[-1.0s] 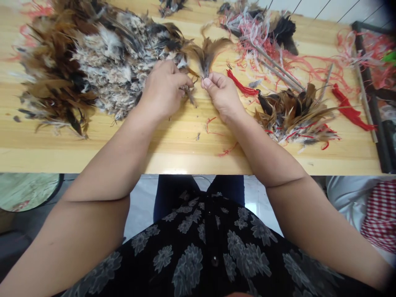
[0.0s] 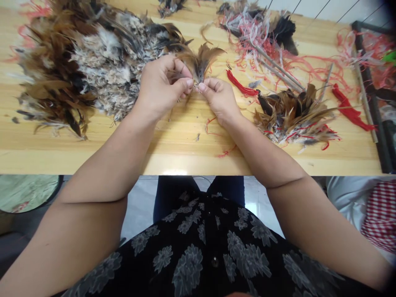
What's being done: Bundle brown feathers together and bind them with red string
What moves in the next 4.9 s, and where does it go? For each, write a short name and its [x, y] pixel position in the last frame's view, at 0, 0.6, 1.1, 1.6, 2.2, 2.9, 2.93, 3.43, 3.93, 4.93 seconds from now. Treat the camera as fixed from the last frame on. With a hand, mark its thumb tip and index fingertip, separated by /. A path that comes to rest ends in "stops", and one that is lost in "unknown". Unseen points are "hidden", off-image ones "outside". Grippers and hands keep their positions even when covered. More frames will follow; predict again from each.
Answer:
brown feather bundle: [200, 64] [198, 65] [211, 56] [206, 60] [205, 60] [200, 64] [200, 65] [199, 65] [201, 66] [188, 61]
left hand: [208, 77]/[188, 79] [195, 84]/[191, 81] [190, 101]/[189, 101] [198, 91]/[192, 85] [199, 92]/[189, 92] [194, 89]/[190, 90] [194, 90]/[190, 91] [201, 88]/[194, 88] [195, 79]/[190, 75] [202, 78]/[192, 87]
right hand: [184, 72]/[197, 93] [181, 80]/[198, 96] [201, 73]/[207, 85] [191, 69]/[206, 88] [198, 77]/[205, 89] [197, 83]/[202, 92] [196, 84]/[201, 92] [184, 83]/[198, 96] [191, 84]/[199, 95] [190, 88]/[195, 95]

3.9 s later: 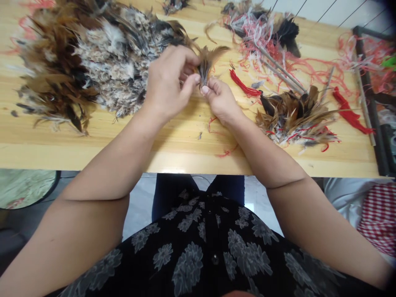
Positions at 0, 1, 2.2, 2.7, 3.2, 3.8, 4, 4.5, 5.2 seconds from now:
brown feather bundle: [205, 64] [192, 59] [211, 54] [213, 54] [211, 56] [209, 57] [207, 58] [213, 56] [208, 59]
left hand: [199, 78]/[194, 74] [205, 77]/[195, 85] [194, 91]/[192, 81] [193, 78]/[175, 78] [190, 83]/[179, 80] [200, 65]/[185, 70] [210, 75]/[192, 82] [203, 70]/[187, 76] [211, 70]/[190, 79]
right hand: [194, 83]/[201, 94] [193, 86]/[197, 94] [203, 68]/[207, 87] [205, 69]/[207, 86] [204, 71]/[205, 87] [200, 67]/[204, 88] [196, 67]/[202, 88] [201, 64]/[205, 85] [198, 71]/[202, 89]

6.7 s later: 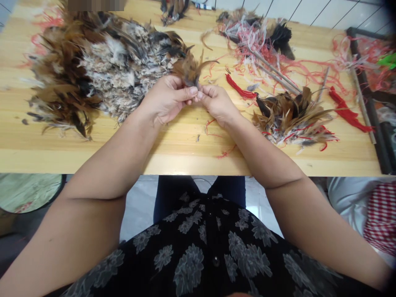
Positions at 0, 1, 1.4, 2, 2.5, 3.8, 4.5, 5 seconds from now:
brown feather bundle: [191, 71] [192, 71] [214, 53] [208, 59] [198, 70] [212, 58] [207, 62] [208, 61]
left hand: [203, 90]/[193, 91] [201, 92]/[189, 81] [191, 83]/[183, 80] [190, 82]/[190, 85] [196, 90]/[192, 94] [184, 88]/[177, 89] [193, 77]/[175, 79] [193, 81]/[177, 80]
right hand: [177, 88]/[192, 101] [181, 82]/[197, 95] [202, 61]/[208, 85] [198, 69]/[205, 88] [187, 84]/[197, 93] [203, 71]/[204, 89] [197, 74]/[199, 92] [198, 66]/[201, 91]

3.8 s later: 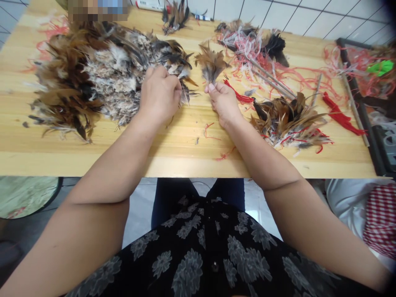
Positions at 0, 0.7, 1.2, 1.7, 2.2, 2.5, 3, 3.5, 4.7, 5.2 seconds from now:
brown feather bundle: [211, 65] [206, 69] [207, 68] [208, 65] [200, 72] [198, 73] [200, 72] hidden [198, 75] [198, 75]
left hand: [183, 93]/[177, 94] [193, 83]/[175, 84] [192, 86]/[177, 85] [184, 93]/[177, 89] [193, 89]/[179, 89] [197, 88]/[181, 89] [205, 87]/[184, 94] [184, 72]/[175, 74] [200, 87]/[191, 96] [198, 93]/[192, 99]
right hand: [202, 76]/[203, 94] [197, 80]/[198, 96] [197, 72]/[200, 95] [199, 77]/[201, 94] [191, 84]/[194, 97] [187, 89]/[197, 101] [187, 81]/[195, 96] unknown

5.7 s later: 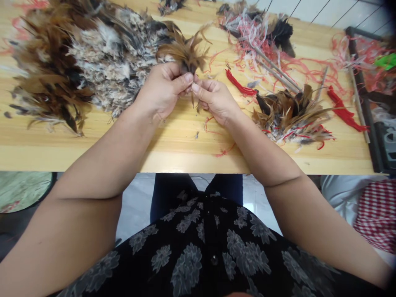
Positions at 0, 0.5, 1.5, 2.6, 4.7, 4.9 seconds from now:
brown feather bundle: [187, 56] [197, 65] [225, 57] [206, 72] [205, 54] [254, 18]
left hand: [200, 77]/[185, 84] [204, 84]/[195, 88] [204, 85]/[196, 87] [212, 86]/[195, 86] [210, 74]/[202, 74] [221, 83]/[218, 71]
right hand: [174, 78]/[190, 92] [178, 81]/[198, 91] [212, 73]/[214, 90] [200, 89]/[199, 96] [204, 75]/[210, 88] [235, 37]/[234, 59]

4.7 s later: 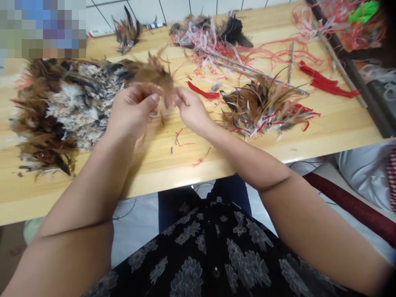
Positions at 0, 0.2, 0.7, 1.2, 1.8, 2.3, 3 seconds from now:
brown feather bundle: [155, 77] [183, 32] [211, 24] [196, 44] [209, 40] [197, 44] [180, 64]
bunch of short red strings: [202, 92] [201, 86] [199, 72] [202, 88] [212, 87] [206, 90] [200, 101]
single red string: hidden hidden hidden hidden [193, 80] [186, 87] [195, 92]
left hand: [165, 93]/[158, 95] [188, 94]/[179, 85] [198, 75]/[190, 73] [202, 77]/[192, 71] [194, 76]/[182, 75] [188, 86]/[178, 88] [203, 90]/[191, 95]
right hand: [166, 93]/[173, 103] [175, 54]/[181, 73] [207, 48]/[210, 60] [196, 67]/[201, 73] [209, 71]/[212, 68] [196, 80]/[203, 76] [188, 84]/[199, 88]

